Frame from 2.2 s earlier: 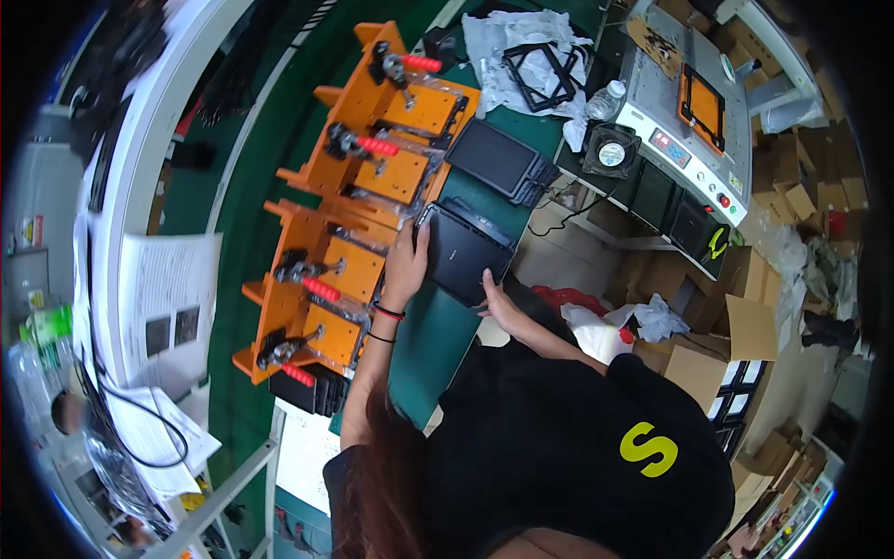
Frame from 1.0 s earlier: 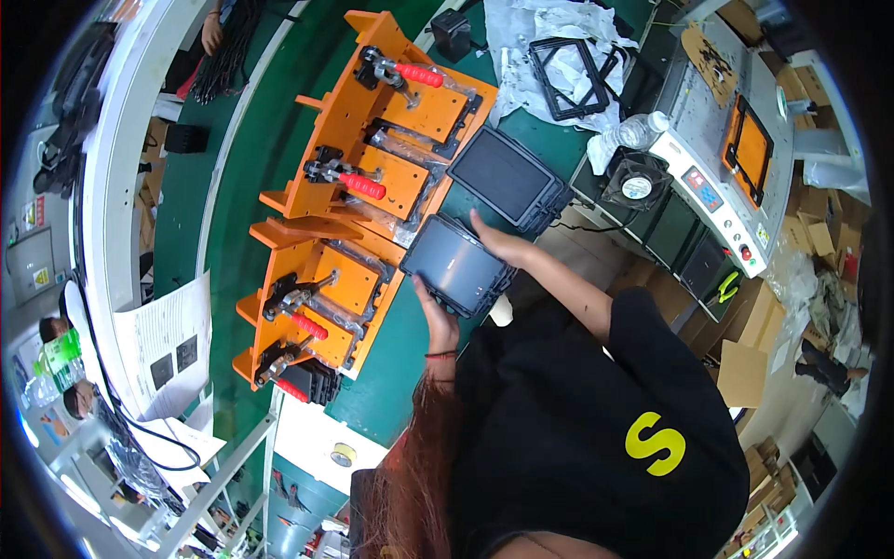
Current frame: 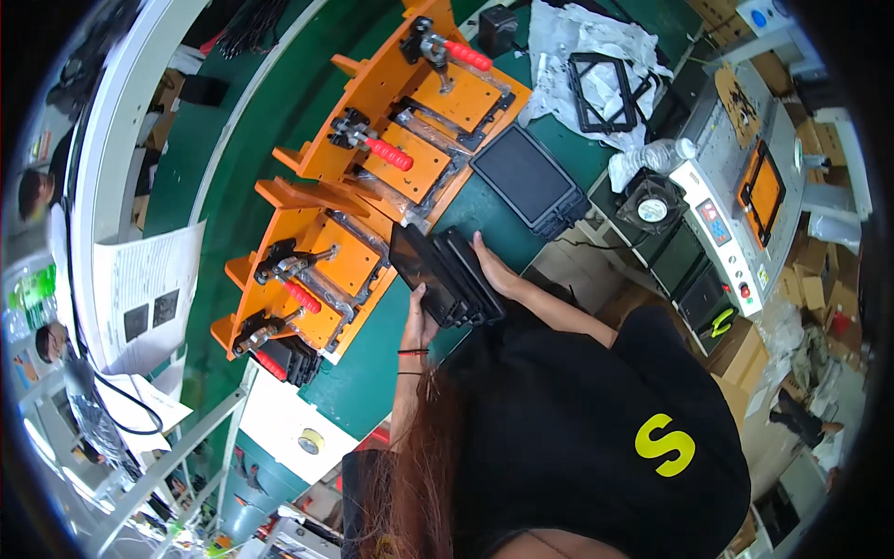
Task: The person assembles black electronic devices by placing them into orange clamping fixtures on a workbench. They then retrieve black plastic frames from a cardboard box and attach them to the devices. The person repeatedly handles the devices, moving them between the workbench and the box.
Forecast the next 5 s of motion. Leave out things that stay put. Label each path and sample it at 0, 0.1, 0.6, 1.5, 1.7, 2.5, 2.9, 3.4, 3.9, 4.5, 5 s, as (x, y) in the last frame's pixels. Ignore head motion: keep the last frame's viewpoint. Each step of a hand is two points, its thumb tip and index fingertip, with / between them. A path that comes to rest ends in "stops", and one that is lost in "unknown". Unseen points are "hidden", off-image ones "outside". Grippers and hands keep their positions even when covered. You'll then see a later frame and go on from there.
stack of black tablet cases: (446, 277) (445, 277) (437, 346) (421, 524) (425, 533) (428, 501) (427, 490) (418, 493) (420, 496) stops
left hand: (417, 285)/(433, 280) (420, 288)/(438, 281) (425, 362)/(440, 340) (446, 519)/(438, 502) (448, 531)/(442, 516) (442, 501)/(440, 489) (444, 483)/(440, 474) (433, 481)/(432, 476) (433, 481)/(429, 480) (429, 492)/(429, 490) (430, 506)/(431, 498)
right hand: (475, 234)/(460, 243) (474, 235)/(457, 240) (402, 329)/(402, 303) (408, 551)/(407, 542) (411, 554)/(411, 546) (420, 516)/(416, 508) (416, 508)/(408, 499) (419, 511)/(405, 513) (419, 516)/(411, 517) (415, 520)/(408, 521) (422, 514)/(412, 512)

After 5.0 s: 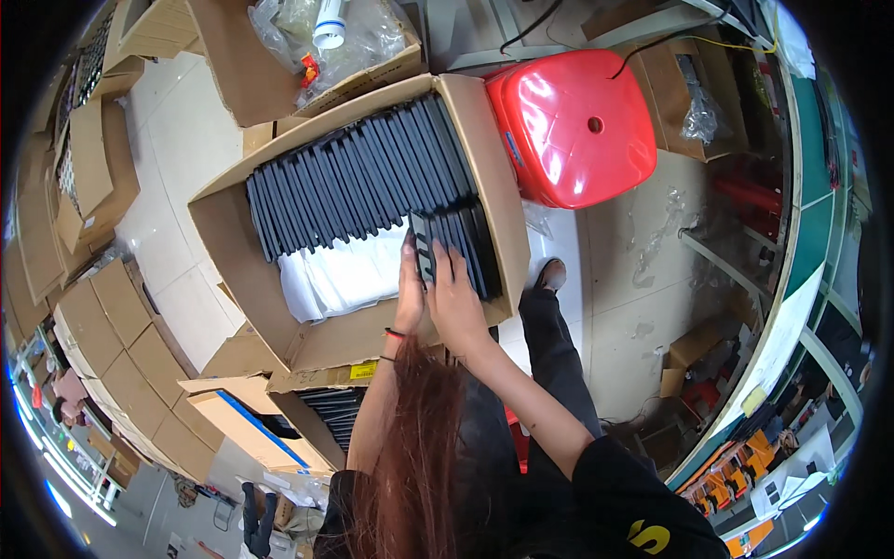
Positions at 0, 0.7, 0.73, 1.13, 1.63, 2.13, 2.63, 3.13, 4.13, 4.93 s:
stack of black tablet cases: hidden hidden hidden (660, 508) (660, 508) (654, 489) (662, 495) (661, 488) (691, 483) (601, 505)
left hand: (399, 253)/(405, 243) (483, 288)/(486, 276) (515, 293)/(515, 281) (679, 393)/(673, 382) (688, 494)/(680, 478) (664, 506)/(660, 488) (664, 503)/(664, 491) (671, 486)/(660, 479) (682, 495)/(691, 469) (566, 524)/(568, 483)
right hand: (433, 283)/(443, 244) (620, 443)/(611, 435) (625, 451)/(614, 443) (623, 481)/(620, 469) (644, 524)/(646, 517) (654, 496)/(645, 484) (660, 504)/(657, 493) (665, 499)/(666, 487) (696, 500)/(696, 480) (626, 538)/(606, 510)

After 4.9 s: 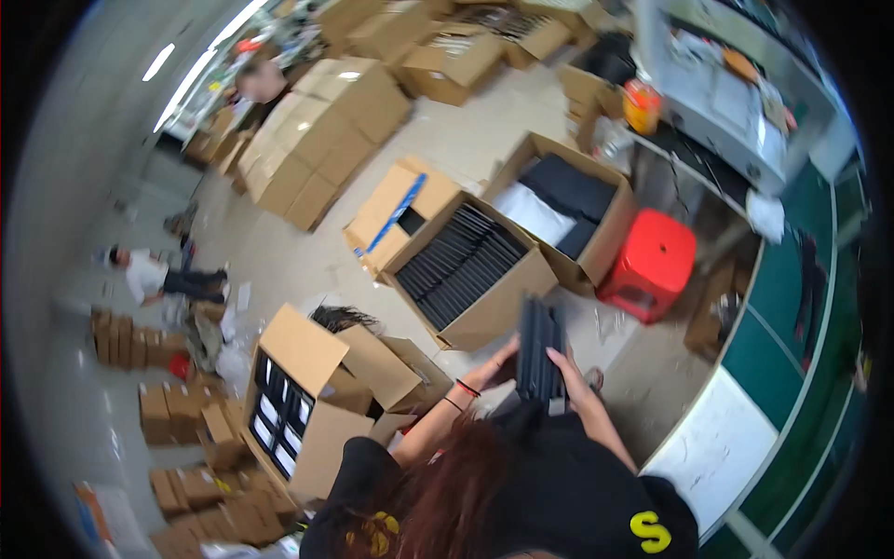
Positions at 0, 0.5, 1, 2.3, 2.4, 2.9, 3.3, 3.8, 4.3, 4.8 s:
stack of black tablet cases: (541, 349) (534, 223) (544, 224) (551, 236) (552, 231) (549, 235) (558, 224) (558, 226) (554, 233) (551, 234)
left hand: (509, 343)/(526, 345) (521, 214)/(529, 227) (529, 220)/(535, 229) (542, 228)/(548, 241) stops
right hand: (550, 350)/(550, 333) (546, 216)/(561, 210) (549, 220)/(557, 227) (551, 230)/(569, 228) (554, 228)/(571, 223) (559, 223)/(569, 222) (562, 220)/(569, 212) (563, 225)/(572, 215) (557, 233)/(573, 225) (549, 219)/(562, 216)

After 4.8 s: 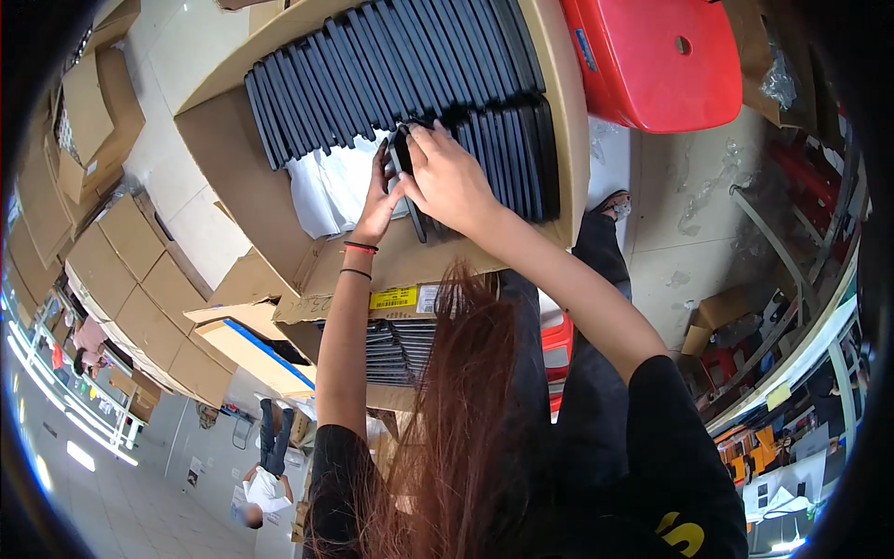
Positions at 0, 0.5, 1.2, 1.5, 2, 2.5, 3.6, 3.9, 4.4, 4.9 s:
stack of black tablet cases: (430, 176) (438, 176) (436, 177) (436, 177) (430, 176) (425, 180) (434, 176) (437, 177) (438, 166) (452, 195)
left hand: (406, 175)/(387, 147) (428, 165)/(385, 140) (440, 203)/(386, 155) (442, 201)/(390, 153) (440, 189)/(400, 151) (439, 198)/(400, 159) (448, 186)/(387, 150) (448, 180)/(387, 149) (445, 167)/(376, 144) (477, 271)/(448, 251)
right hand: (405, 180)/(414, 140) (449, 174)/(439, 135) (446, 145)/(420, 114) (467, 143)/(451, 116) (454, 146)/(449, 114) (449, 156)/(445, 136) (436, 153)/(429, 122) (440, 182)/(417, 144) (516, 274)/(505, 244) (633, 377)/(630, 370)

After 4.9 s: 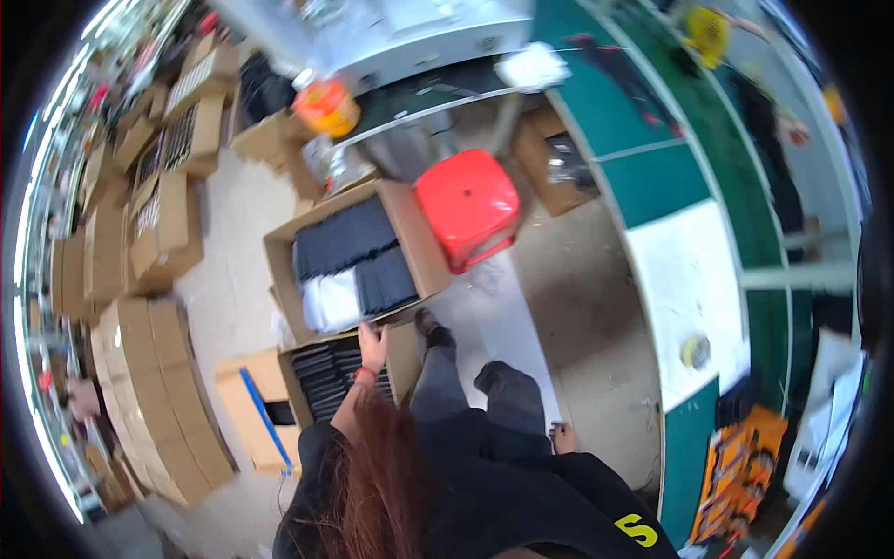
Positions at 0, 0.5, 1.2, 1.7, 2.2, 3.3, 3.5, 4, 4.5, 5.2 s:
stack of black tablet cases: (735, 401) (735, 401) (735, 401) (743, 390) (745, 388) (744, 399) (727, 416) (705, 426) (703, 422) (620, 416)
left hand: (386, 327)/(372, 318) (567, 366)/(556, 365) (692, 383)/(684, 372) (745, 355)/(725, 337) (744, 364)/(726, 359) (736, 401)/(735, 381) (709, 424)/(716, 396) (703, 425)/(703, 401) (704, 420)/(701, 406) (574, 438)/(596, 399)
right hand: (555, 426)/(553, 425) (550, 492)/(541, 491) (597, 507)/(591, 504) (729, 447)/(730, 439) (746, 380)/(732, 392) (741, 413)/(725, 407) (729, 442)/(725, 426) (693, 457)/(722, 434) (692, 452)/(717, 435) (627, 429)/(662, 384)

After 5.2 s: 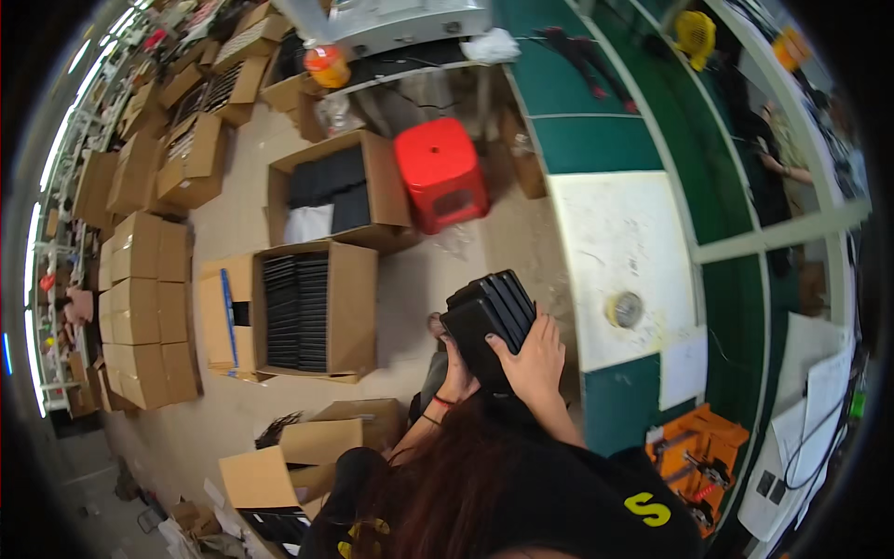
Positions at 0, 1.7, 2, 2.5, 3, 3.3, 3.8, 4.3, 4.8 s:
stack of black tablet cases: (489, 321) (322, 217) (324, 220) (323, 221) (323, 220) (320, 218) (318, 211) (313, 202) hidden
left hand: (441, 335)/(482, 315) (316, 223)/(331, 234) (310, 227)/(322, 235) (308, 223)/(320, 233) (306, 224)/(318, 234) (305, 222)/(317, 231) (310, 220)/(319, 231) (356, 228)/(358, 232) (501, 300)/(502, 305)
right hand: (492, 334)/(544, 303) (316, 223)/(337, 215) (316, 228)/(331, 212) (322, 224)/(327, 203) (319, 222)/(323, 202) (315, 222)/(320, 202) (317, 219)/(321, 198) (457, 337)/(467, 338) (455, 459)/(452, 461)

